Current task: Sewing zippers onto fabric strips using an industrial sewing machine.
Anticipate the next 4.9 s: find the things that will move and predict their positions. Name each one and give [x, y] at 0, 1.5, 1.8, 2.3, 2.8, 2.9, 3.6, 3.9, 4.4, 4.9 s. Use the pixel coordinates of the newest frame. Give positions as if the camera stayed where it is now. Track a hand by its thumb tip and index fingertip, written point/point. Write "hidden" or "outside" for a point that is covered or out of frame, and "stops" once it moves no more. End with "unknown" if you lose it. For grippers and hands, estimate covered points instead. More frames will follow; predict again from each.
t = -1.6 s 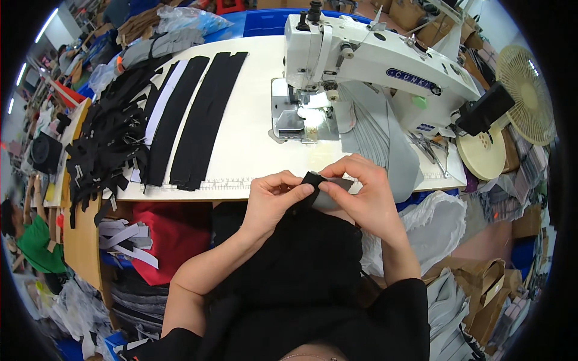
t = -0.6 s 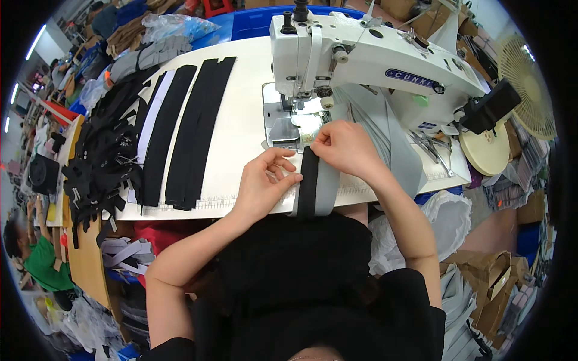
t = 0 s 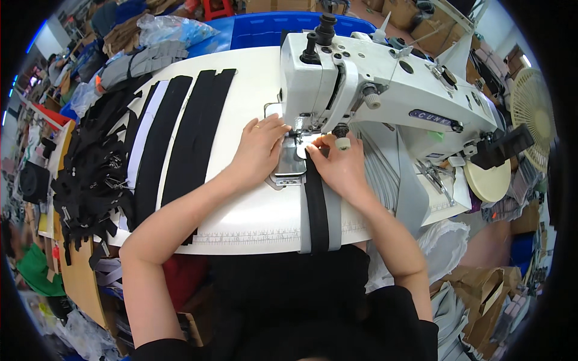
black zipper with metal sliders: [318, 227] [306, 226] stops
black fabric strip with pale backing: [159, 144] [159, 144] [159, 144] [270, 187] [295, 201] [295, 206] [304, 227] [304, 238] [305, 237] [301, 235]
left hand: [277, 141]/[284, 134] [206, 138]/[180, 121] [212, 140]/[198, 129] [261, 137]/[258, 138] [302, 170]/[306, 179] [303, 185]/[301, 190] [298, 188]/[295, 186] [304, 188]/[305, 187] [305, 188]/[304, 188] [286, 160]/[287, 151]
right hand: [312, 146]/[321, 148] [324, 151]/[344, 130] [339, 174]/[350, 149] [281, 209]/[286, 178] [334, 262]/[340, 245] [320, 246]/[333, 226] [305, 204]/[316, 193] [304, 203]/[310, 194] [310, 204]/[314, 208] [300, 183]/[306, 187]

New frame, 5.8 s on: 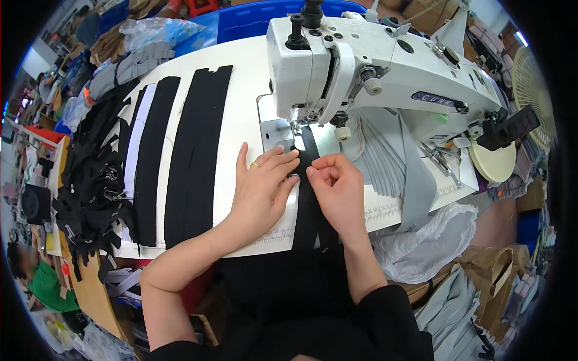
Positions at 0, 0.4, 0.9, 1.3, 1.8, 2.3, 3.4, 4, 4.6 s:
grey fabric strip: [318, 240] [318, 240] [343, 233] stops
left hand: [290, 179]/[295, 161] [289, 179]/[295, 155] [289, 143]/[287, 131] [287, 144]/[280, 136] [286, 137]/[281, 133] [290, 172]/[293, 155] [296, 166]/[291, 147] [294, 167]/[290, 149] [298, 173]/[293, 150]
right hand: [310, 170]/[315, 168] [309, 161]/[318, 165] [305, 159]/[316, 157] [301, 160]/[310, 156] [297, 162]/[307, 151] [313, 156]/[314, 151] [316, 161]/[310, 153] stops

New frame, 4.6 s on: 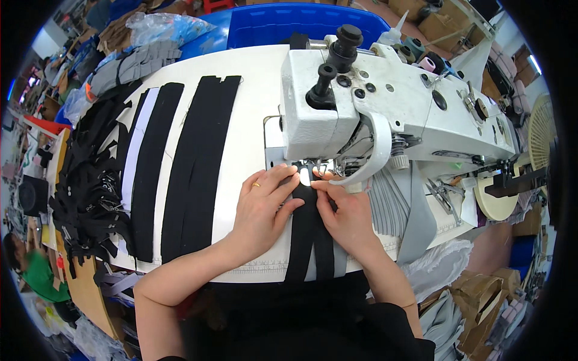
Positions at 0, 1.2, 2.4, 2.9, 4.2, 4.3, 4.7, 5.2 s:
grey fabric strip: [340, 264] [339, 266] [332, 240] [332, 240] [332, 255] [331, 254] [333, 257] [332, 261]
black zipper with metal sliders: [325, 262] [324, 265] [312, 240] [312, 247] [312, 257] [312, 257] [314, 259] [312, 262]
black fabric strip with pale backing: [299, 260] [297, 262] [277, 261] [291, 241] [293, 266] stops
left hand: [299, 204]/[296, 180] [297, 198]/[287, 181] [257, 284]/[279, 271] [292, 270]/[296, 258] [316, 315]/[310, 313] [315, 316]/[308, 315] [318, 319]/[313, 316] [313, 302]/[309, 300]
right hand: [320, 195]/[315, 184] [322, 198]/[319, 186] [307, 274]/[311, 272] [306, 291]/[310, 293] [314, 335]/[308, 333] [316, 335]/[310, 332] [317, 338]/[313, 335] [313, 341]/[310, 338]

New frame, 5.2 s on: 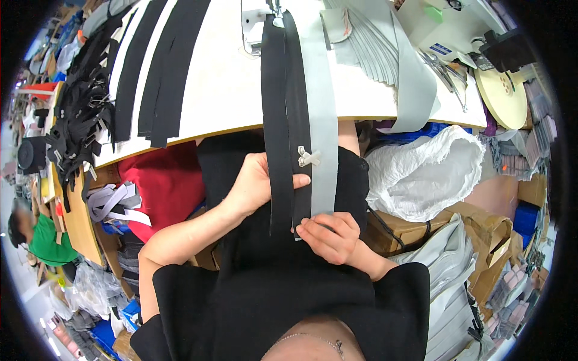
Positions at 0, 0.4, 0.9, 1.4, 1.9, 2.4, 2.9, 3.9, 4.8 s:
grey fabric strip: [322, 122] [321, 122] [318, 119] [317, 112] [317, 104] [315, 78] [313, 53] hidden [314, 101]
black zipper with metal sliders: [299, 122] [296, 121] [294, 118] [294, 112] [296, 106] [296, 80] [295, 53] hidden [294, 82]
black fabric strip with pale backing: [275, 125] [271, 115] [266, 96] [277, 87] [276, 81] [277, 72] [278, 58] [280, 55] [259, 24]
left hand: [304, 173]/[299, 173] [291, 139]/[292, 150] [258, 72]/[261, 61] [267, 52]/[275, 43] [265, 57]/[278, 45] [270, 50]/[274, 40] [270, 50]/[273, 42] [263, 50]/[277, 37] [268, 42]/[263, 49]
right hand: [307, 235]/[302, 228] [306, 234]/[301, 230] [304, 233]/[299, 226] [300, 227]/[295, 222] [300, 223]/[294, 217] [296, 200]/[293, 193] [295, 165]/[292, 156] unknown

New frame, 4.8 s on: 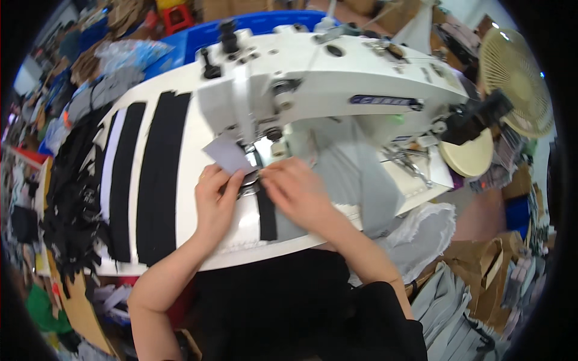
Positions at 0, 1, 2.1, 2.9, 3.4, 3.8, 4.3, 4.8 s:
grey fabric strip: [287, 226] [285, 188] [284, 188] [282, 184] [282, 180] [283, 181] [282, 180] [274, 173]
black zipper with metal sliders: [267, 217] [265, 192] [263, 172] [263, 173] [262, 171] [262, 171] [265, 191] [263, 192]
black fabric strip with pale backing: [229, 157] [236, 163] [254, 183] [255, 194] [256, 187] [259, 188] [253, 194] [252, 195]
left hand: [240, 177]/[236, 184] [237, 183]/[238, 176] [240, 190]/[247, 178] [235, 191]/[244, 182] [240, 197]/[249, 187] [239, 188]/[238, 176] [243, 191]/[245, 178] [239, 187]/[246, 176]
right hand: [264, 189]/[266, 174] [275, 234]/[275, 225] [276, 237]/[276, 230] [286, 234]/[276, 228] [271, 218]/[273, 205] [261, 211]/[276, 220] [272, 226]/[276, 207] [279, 219]/[271, 203]

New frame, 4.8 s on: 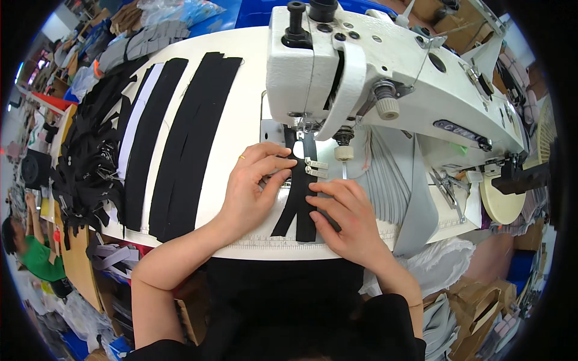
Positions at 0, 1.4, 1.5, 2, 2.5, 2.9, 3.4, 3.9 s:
grey fabric strip: [325, 167] [325, 157] [325, 153] [320, 146] hidden hidden hidden hidden
black zipper with metal sliders: [308, 185] [311, 168] [310, 165] [310, 152] hidden hidden hidden hidden
black fabric strip with pale backing: [294, 185] [298, 172] [298, 168] [297, 158] [291, 135] hidden hidden hidden
grey fabric strip: [421, 209] [421, 209] [421, 209] [421, 209] [421, 209] [421, 209] [419, 186] [419, 196]
left hand: [281, 173]/[293, 163] [285, 176]/[295, 164] [286, 177]/[296, 165] [286, 174]/[296, 161] [289, 175]/[296, 166] [288, 174]/[295, 167] [282, 178]/[286, 173] [347, 230]/[354, 215]
right hand: [317, 218]/[313, 200] [319, 195]/[314, 181] [319, 192]/[315, 178] [320, 188]/[315, 170] [321, 186]/[313, 166] [317, 188]/[314, 165] [398, 203]/[417, 187] [400, 229]/[407, 221]

